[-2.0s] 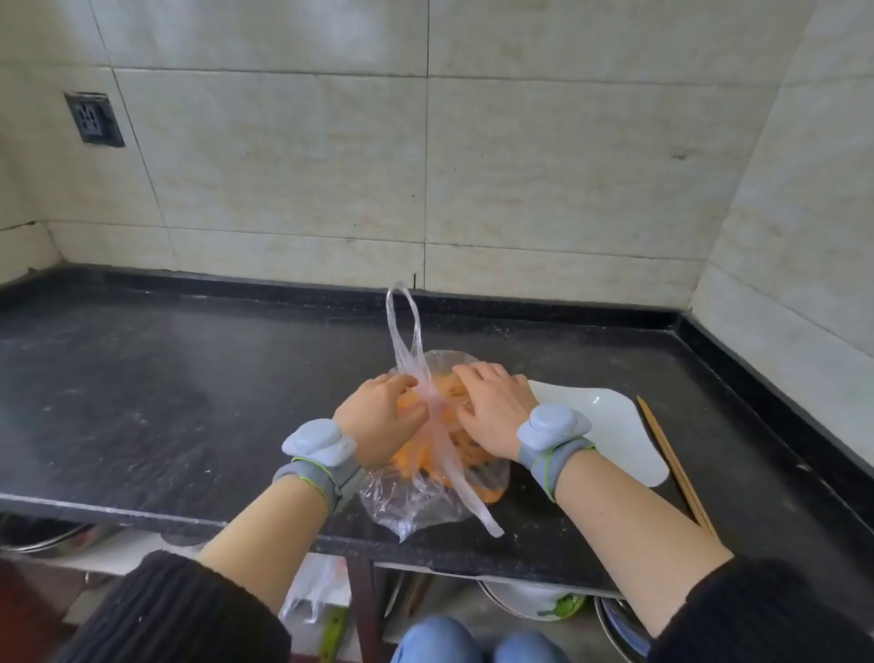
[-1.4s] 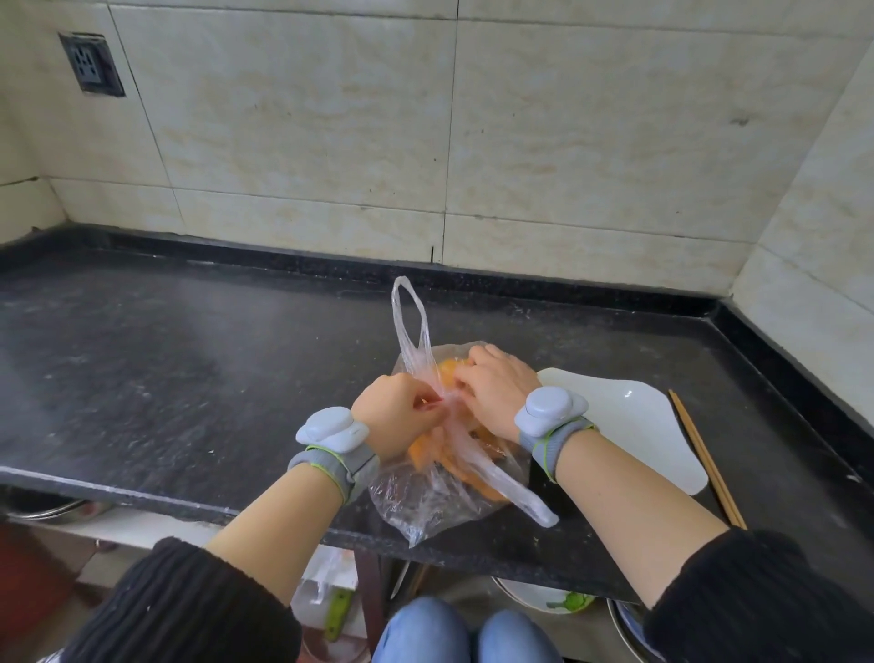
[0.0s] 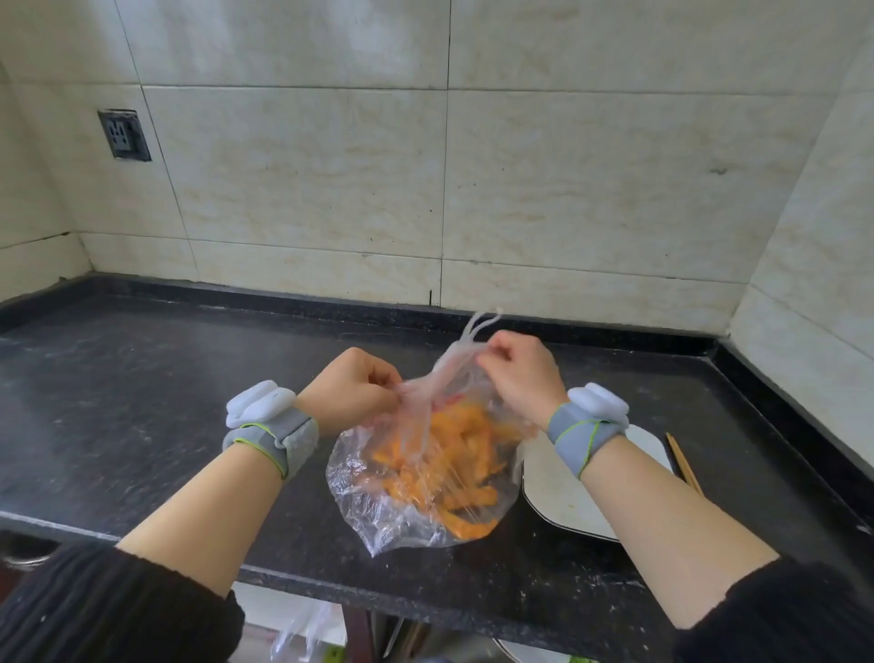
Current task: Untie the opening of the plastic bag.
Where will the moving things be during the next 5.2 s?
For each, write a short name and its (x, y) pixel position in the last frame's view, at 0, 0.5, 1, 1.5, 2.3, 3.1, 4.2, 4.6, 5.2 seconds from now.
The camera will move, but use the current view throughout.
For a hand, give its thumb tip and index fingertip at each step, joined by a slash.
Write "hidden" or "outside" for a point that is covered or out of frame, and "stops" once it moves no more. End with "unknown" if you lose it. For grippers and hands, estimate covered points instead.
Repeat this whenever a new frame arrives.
left hand: (390, 404)/(402, 411) (411, 388)/(390, 416) (399, 453)/(423, 363) (387, 380)/(404, 377) (362, 456)/(400, 445) (371, 439)/(396, 427) (400, 488)/(404, 459) (377, 449)/(389, 442) (355, 468)/(382, 457)
right hand: (486, 356)/(488, 369) (476, 330)/(491, 355) (569, 295)/(535, 330) (555, 304)/(579, 323) (490, 397)/(504, 342) (507, 368)/(522, 379) (522, 423)/(515, 397) (507, 398)/(509, 399) (529, 422)/(515, 404)

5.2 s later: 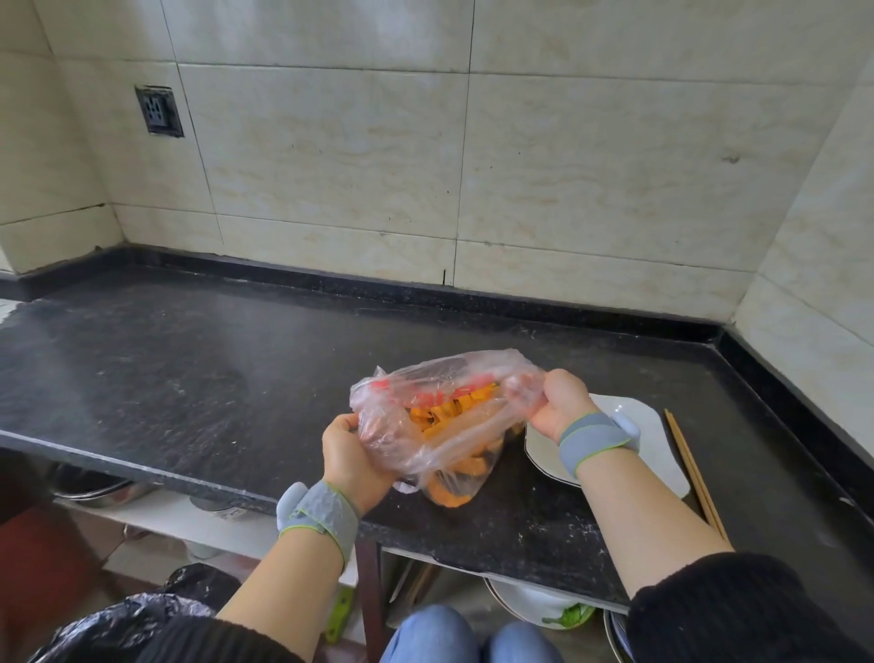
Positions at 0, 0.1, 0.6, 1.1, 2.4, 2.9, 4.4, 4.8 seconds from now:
clear plastic bag of orange food: (447, 421) (449, 424) (445, 421) (433, 410) (442, 424) (432, 400) (438, 399) (443, 409)
left hand: (372, 419)/(397, 409) (374, 425)/(403, 415) (365, 359)/(372, 364) (411, 393)/(425, 354) (390, 378)/(388, 379) (375, 326)/(403, 330) (373, 403)/(399, 384) (378, 415)/(402, 419)
right hand: (533, 389)/(521, 372) (535, 392)/(527, 377) (504, 347)/(499, 355) (487, 366)/(489, 331) (489, 353)/(477, 352) (473, 316)/(464, 322) (516, 399)/(524, 387) (520, 383)/(504, 390)

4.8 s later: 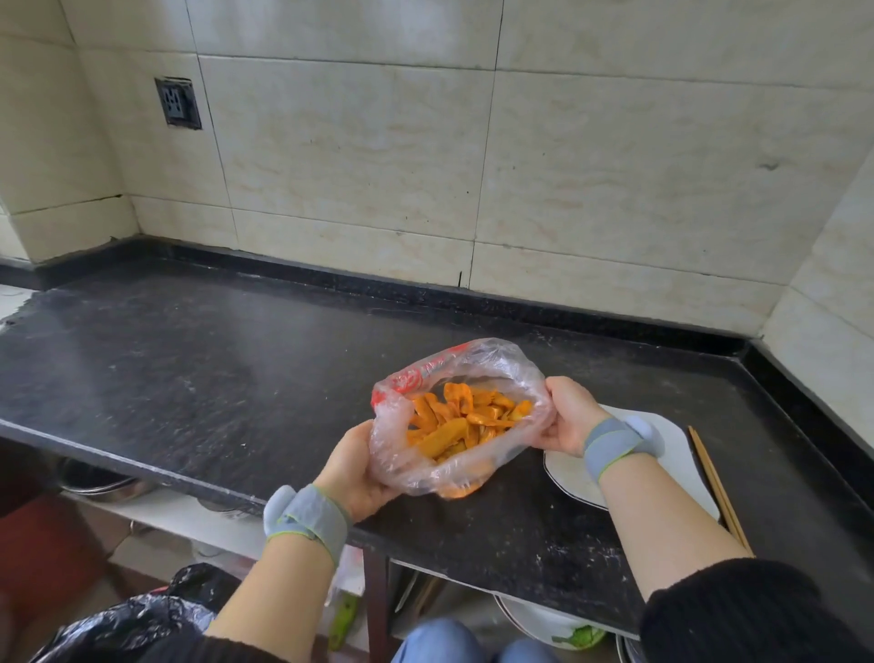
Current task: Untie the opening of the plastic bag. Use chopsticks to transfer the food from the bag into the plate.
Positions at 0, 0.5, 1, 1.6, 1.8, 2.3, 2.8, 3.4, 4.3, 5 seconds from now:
clear plastic bag of orange food: (459, 418) (452, 427) (457, 437) (455, 423) (459, 429) (457, 437) (467, 428) stops
pair of wooden chopsticks: (721, 498) (721, 498) (721, 498) (721, 498) (721, 498) (721, 498) (721, 498) (721, 498) (730, 521) (676, 410)
left hand: (393, 423)/(418, 428) (376, 351)/(385, 355) (492, 374)/(498, 370) (472, 339)/(471, 346) (467, 340)/(464, 350) (434, 354)/(439, 359) (478, 429)/(462, 438) (516, 477)/(507, 469) (544, 523)/(557, 509) (561, 508)/(579, 515)
right hand: (539, 394)/(522, 401) (536, 376)/(548, 389) (540, 373)/(535, 384) (541, 375)/(535, 377) (534, 379)/(514, 370) (535, 364)/(521, 368) (539, 410)/(552, 423) (569, 420)/(560, 426) (749, 553)/(728, 556) (681, 414)/(679, 434)

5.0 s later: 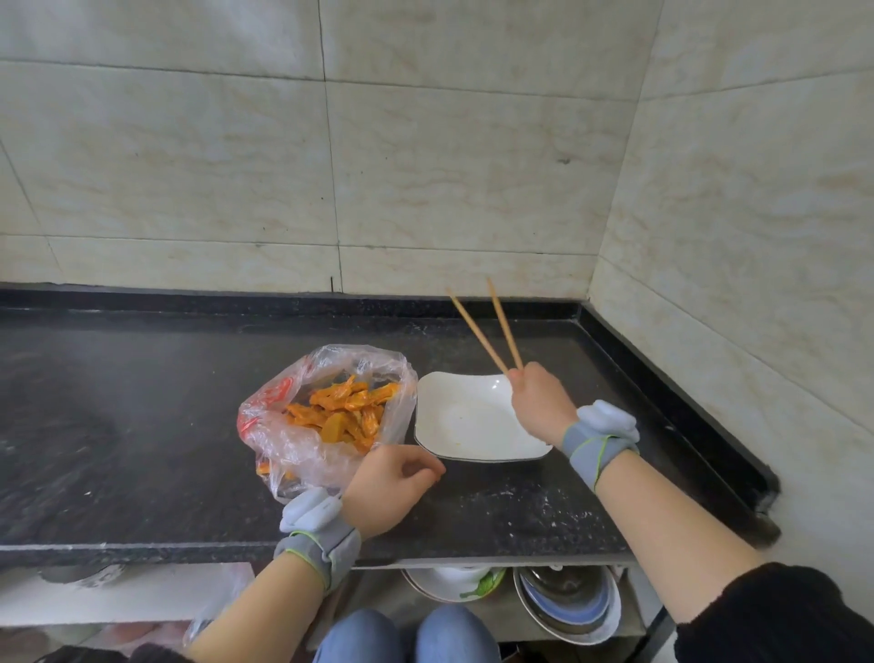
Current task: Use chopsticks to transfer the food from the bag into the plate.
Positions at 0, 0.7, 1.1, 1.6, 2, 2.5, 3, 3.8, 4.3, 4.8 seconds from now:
clear plastic bag of orange food: (329, 417) (329, 417) (329, 417) (329, 417) (329, 417) (339, 421) stops
pair of wooden chopsticks: (516, 366) (441, 383) (438, 351) (438, 355) (442, 359) (455, 380) (444, 379) (516, 327) (522, 353) (496, 360)
orange food strip with a thin tail: hidden hidden hidden hidden hidden (336, 392) (334, 392) (397, 333) (463, 391) (451, 410)
left hand: (429, 469)/(445, 471) (427, 360)/(433, 370) (428, 343)/(420, 358) (398, 349)/(406, 366) (260, 378)/(280, 375) (262, 415)/(280, 405) (264, 418)/(284, 407) (276, 419)/(295, 410) (277, 419)/(296, 415) (276, 419)/(297, 426)
right hand: (515, 368)/(519, 385) (460, 383)/(444, 404) (491, 338)/(484, 349) (446, 325)/(429, 342) (429, 342)/(421, 349) (440, 361)/(433, 371) (433, 357)/(422, 372) (511, 302)/(499, 318) (500, 335)/(501, 360) (477, 342)/(482, 359)

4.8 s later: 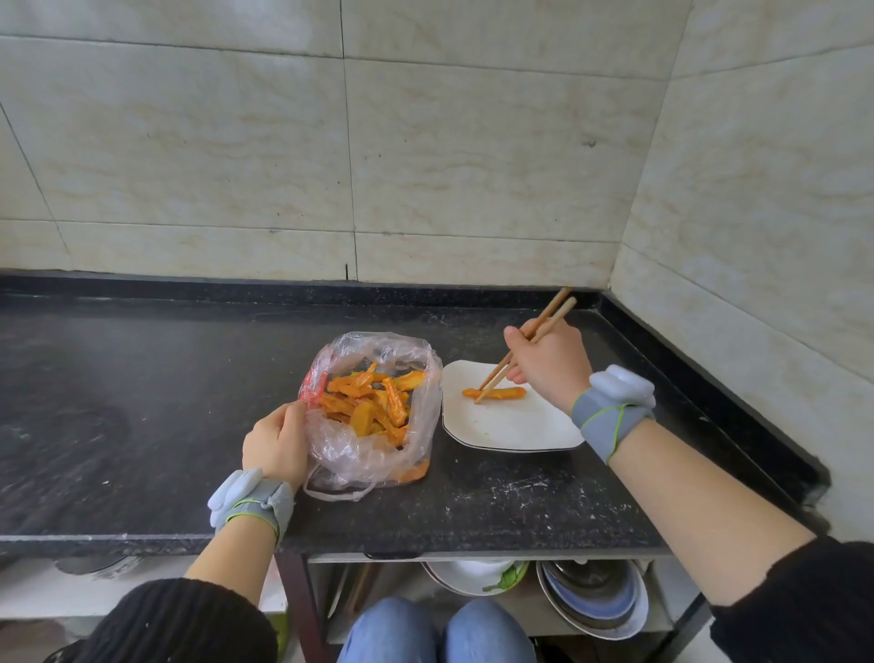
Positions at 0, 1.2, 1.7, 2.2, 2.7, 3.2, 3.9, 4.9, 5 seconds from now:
pair of wooden chopsticks: (526, 346) (481, 361) (495, 352) (490, 368) (476, 368) (516, 322) (581, 354) (511, 338) (486, 351)
orange food strip with a thin tail: (494, 394) (463, 418) stops
folded orange food piece: (395, 401) (395, 401) (395, 401) (395, 401) (391, 396) (412, 365) (480, 413) stops
left hand: (299, 406)/(320, 413) (294, 410)/(312, 421) (295, 410)/(314, 419) (295, 407)/(315, 420) (295, 407)/(315, 422) (295, 408)/(313, 424) (296, 408)/(313, 420) (298, 411)/(315, 429) (297, 409)/(309, 427)
right hand: (510, 326)/(514, 344) (475, 340)/(464, 360) (494, 326)/(479, 347) (479, 347)/(470, 365) (477, 341)/(460, 364) (509, 293)/(489, 319) (574, 330)/(568, 348) (493, 319)/(483, 335) (470, 331)/(462, 344)

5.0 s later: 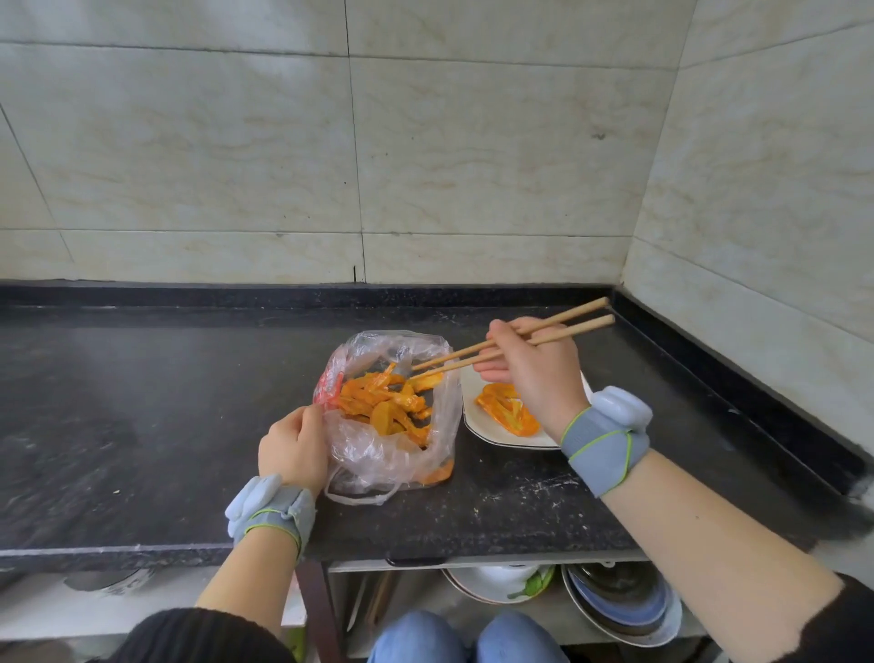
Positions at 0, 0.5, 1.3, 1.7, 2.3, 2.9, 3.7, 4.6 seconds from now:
pair of wooden chopsticks: (511, 343) (484, 367) (472, 362) (502, 340) (605, 329) (579, 347) (536, 330) (427, 374)
curved orange food strip: (402, 401) (402, 401) (391, 388) (404, 364) (498, 358) (520, 383) (509, 384) (509, 384)
right hand: (493, 322)/(485, 336) (476, 345)/(461, 359) (478, 338)/(457, 356) (509, 312)/(485, 333) (605, 301)/(583, 325) (566, 323)/(554, 350) (513, 306)/(507, 326) (411, 351)/(407, 368)

